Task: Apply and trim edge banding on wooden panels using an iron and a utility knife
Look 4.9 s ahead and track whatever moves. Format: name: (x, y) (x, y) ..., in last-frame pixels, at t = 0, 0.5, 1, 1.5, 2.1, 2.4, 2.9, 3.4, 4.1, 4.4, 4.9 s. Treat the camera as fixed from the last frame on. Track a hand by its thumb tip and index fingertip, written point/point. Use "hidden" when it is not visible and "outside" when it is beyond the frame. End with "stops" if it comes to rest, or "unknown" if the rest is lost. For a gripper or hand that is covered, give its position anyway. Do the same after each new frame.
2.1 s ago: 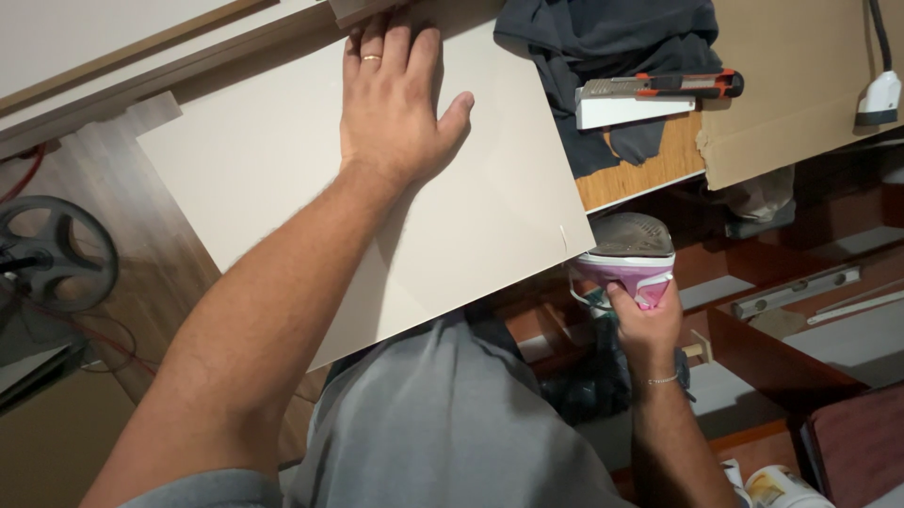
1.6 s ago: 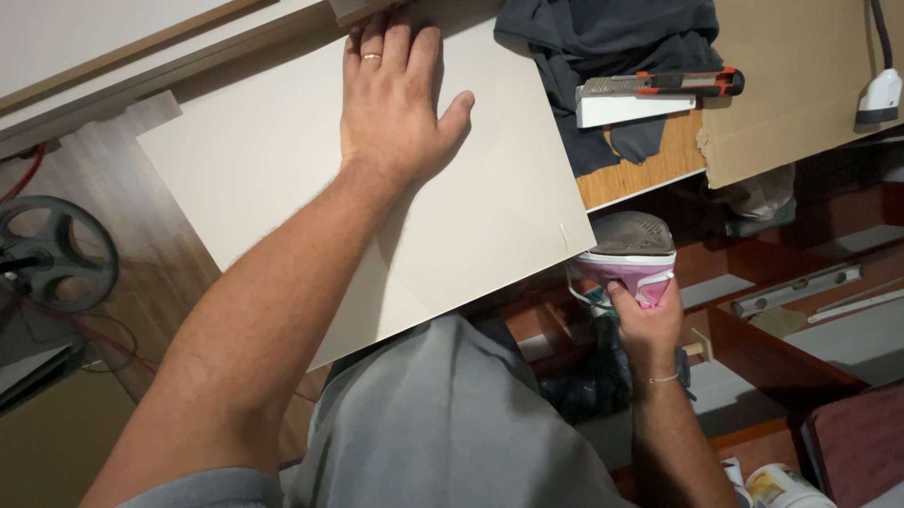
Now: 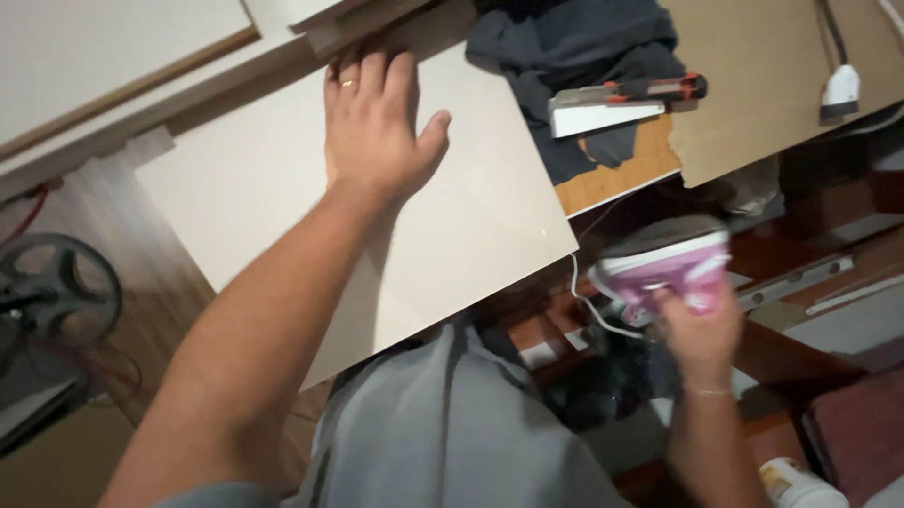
pink and white clothes iron: (667, 268) (827, 75) (807, 96) stops
left hand: (444, 117)/(407, 74) (450, 108)/(414, 55) (439, 106)/(402, 51) (429, 113)/(399, 53) (434, 113)/(399, 52) (434, 115)/(400, 52) (432, 113)/(396, 51) (434, 115)/(397, 51) (433, 116)/(398, 51) (436, 108)/(399, 57) (440, 112)/(405, 69)
right hand: (662, 293)/(682, 277) (805, 86)/(858, 63) (784, 150)/(808, 137) (545, 242)/(547, 217) (559, 236)/(551, 221) (574, 238)/(557, 221) (569, 233)/(558, 227) (570, 233)/(560, 225) (578, 232)/(564, 232) (614, 113)/(633, 84) (603, 106)/(603, 100)

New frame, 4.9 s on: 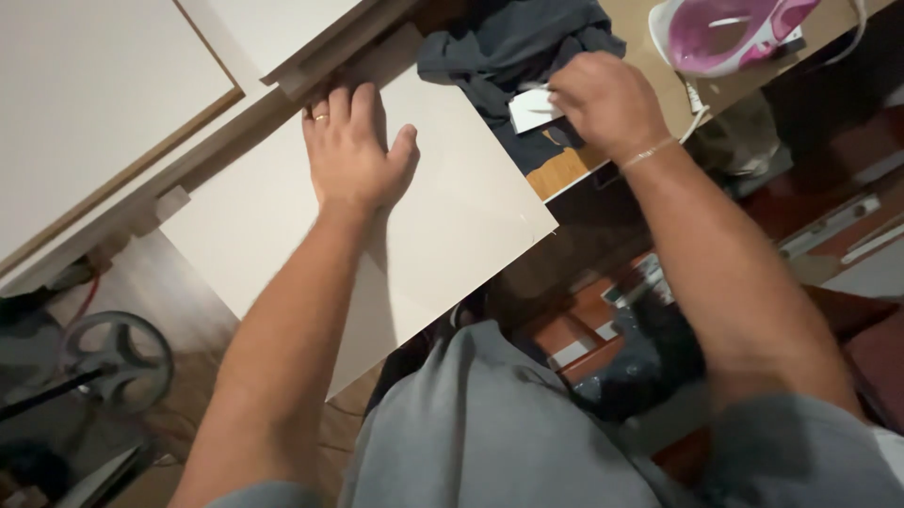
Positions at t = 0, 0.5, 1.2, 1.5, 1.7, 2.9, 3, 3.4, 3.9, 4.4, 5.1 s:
orange and black utility knife: (586, 79) (589, 290) (575, 295) (583, 292) (573, 299) (541, 322) (536, 330) (506, 348) (462, 380) (422, 411) (375, 451)
left hand: (408, 129)/(372, 98) (413, 133)/(374, 95) (413, 134)/(374, 96) (415, 134)/(374, 95) (413, 132)/(376, 97) (360, 258)/(334, 183) (361, 259)/(336, 183) (350, 258)/(330, 182) (349, 259)/(328, 185) (350, 258)/(328, 186) (351, 258)/(327, 194)
right hand: (559, 97)/(557, 91) (576, 245)/(566, 255) (565, 240)/(552, 250) (569, 237)/(557, 246) (560, 243)/(547, 252) (529, 260)/(521, 261) (523, 267)/(514, 270) (496, 289)/(489, 296) (452, 321)/(445, 328) (411, 352)/(405, 357) (356, 396)/(352, 403)

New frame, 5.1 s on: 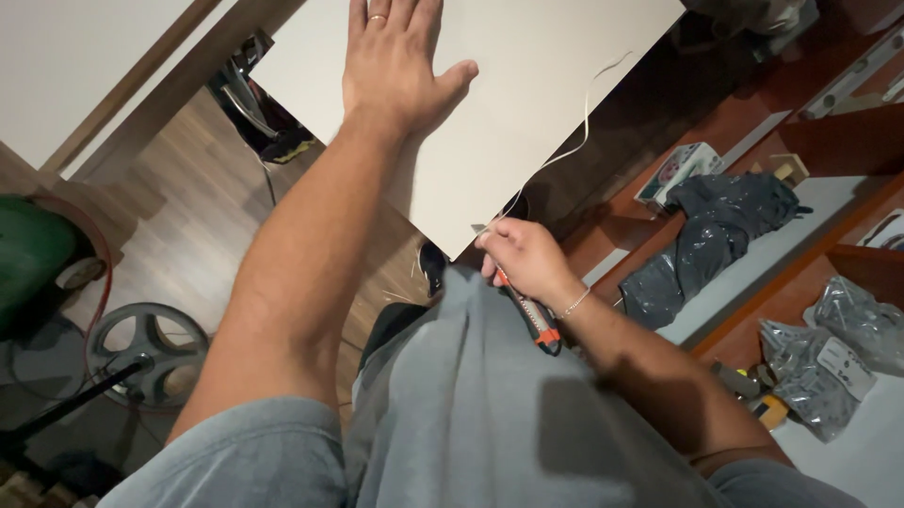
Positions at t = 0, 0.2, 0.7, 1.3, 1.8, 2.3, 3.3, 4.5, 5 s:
orange and black utility knife: (518, 294) (514, 305) (548, 289) (694, 103) (695, 102) (688, 108) (596, 205) (496, 311) (490, 313)
right hand: (485, 242)/(479, 253) (471, 257)/(472, 273) (510, 251)/(506, 265) (689, 22)/(668, 37) (675, 34)/(658, 50) (663, 38)/(654, 62) (569, 144)/(558, 164) (471, 256)/(463, 271) (463, 266)/(452, 280)

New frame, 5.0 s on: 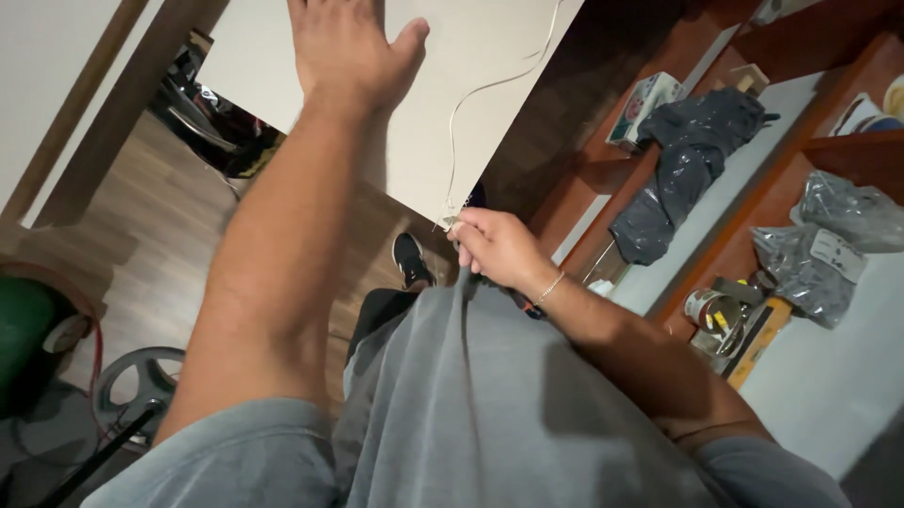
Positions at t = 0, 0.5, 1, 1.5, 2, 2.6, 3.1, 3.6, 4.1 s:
orange and black utility knife: (497, 271) (500, 285) (604, 116) (652, 16) (659, 1) (662, 4) (672, 20) (662, 4) (664, 0)
right hand: (461, 231)/(452, 247) (460, 286)/(469, 286) (596, 46)/(577, 55) outside outside outside outside outside outside

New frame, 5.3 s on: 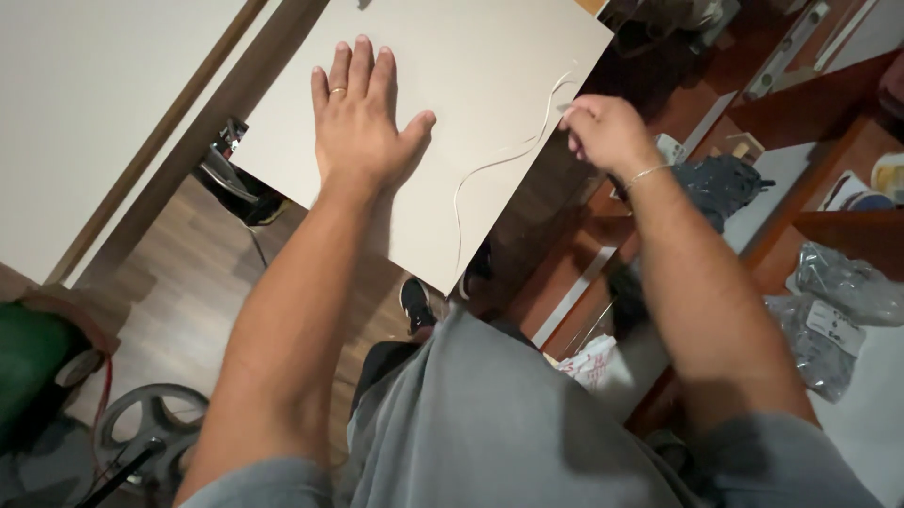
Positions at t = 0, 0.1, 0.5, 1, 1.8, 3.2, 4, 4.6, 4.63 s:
orange and black utility knife: (596, 152) (590, 160) (557, 210) (509, 287) hidden (625, 96) (639, 87) (601, 99) (599, 99)
left hand: (428, 113)/(385, 52) (428, 113)/(386, 52) (429, 114)/(385, 52) (430, 112)/(387, 48) (431, 117)/(387, 52) (444, 136)/(399, 77) stops
right hand: (568, 114)/(560, 134) (563, 123)/(555, 144) (533, 178)/(524, 194) (481, 254)/(488, 276) (444, 346)/(469, 359) (607, 79)/(598, 49) (610, 73)/(603, 56) (592, 64)/(584, 63) (593, 63)/(583, 63)

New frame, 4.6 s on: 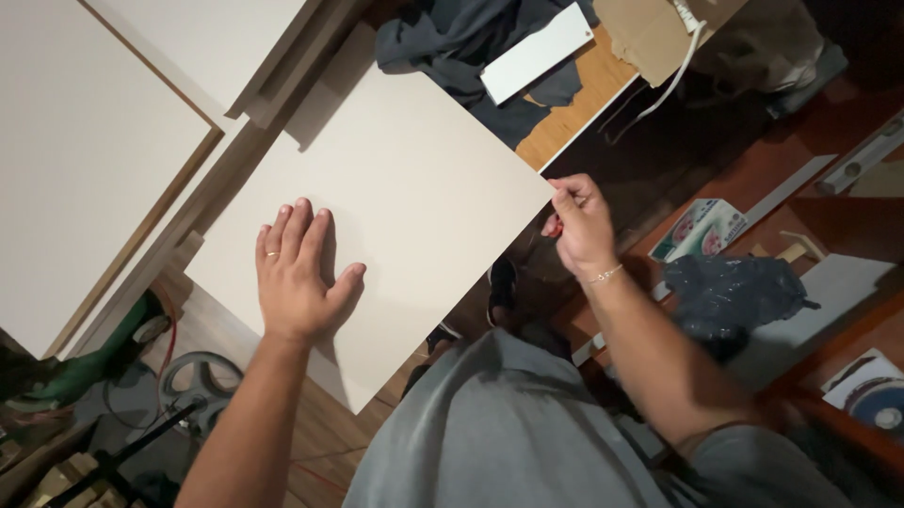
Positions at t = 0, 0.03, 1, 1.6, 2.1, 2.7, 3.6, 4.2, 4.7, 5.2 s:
orange and black utility knife: (561, 226) (559, 226) (554, 243) (554, 317) (559, 114) (540, 96) stops
white laminated wooden panel: (366, 214) (366, 214) (372, 234) (369, 271) (372, 258) (382, 257) (380, 264) (373, 262) (365, 278) (269, 349)
left hand: (364, 267)/(324, 212) (364, 267)/(324, 212) (426, 330)/(387, 272) (434, 362)/(401, 323) (296, 361)/(240, 346) (282, 342)/(288, 333) (254, 332)/(276, 326) (253, 329)/(278, 329) (242, 334)/(264, 323) outside
right hand: (558, 188)/(553, 182) (559, 186)/(552, 181) (551, 171)/(551, 165) (531, 256)/(531, 259) (506, 136)/(536, 120) (504, 156)/(520, 141) (346, 276)/(336, 240) (353, 266)/(366, 252) (471, 229)/(491, 224) (455, 225)/(448, 253)

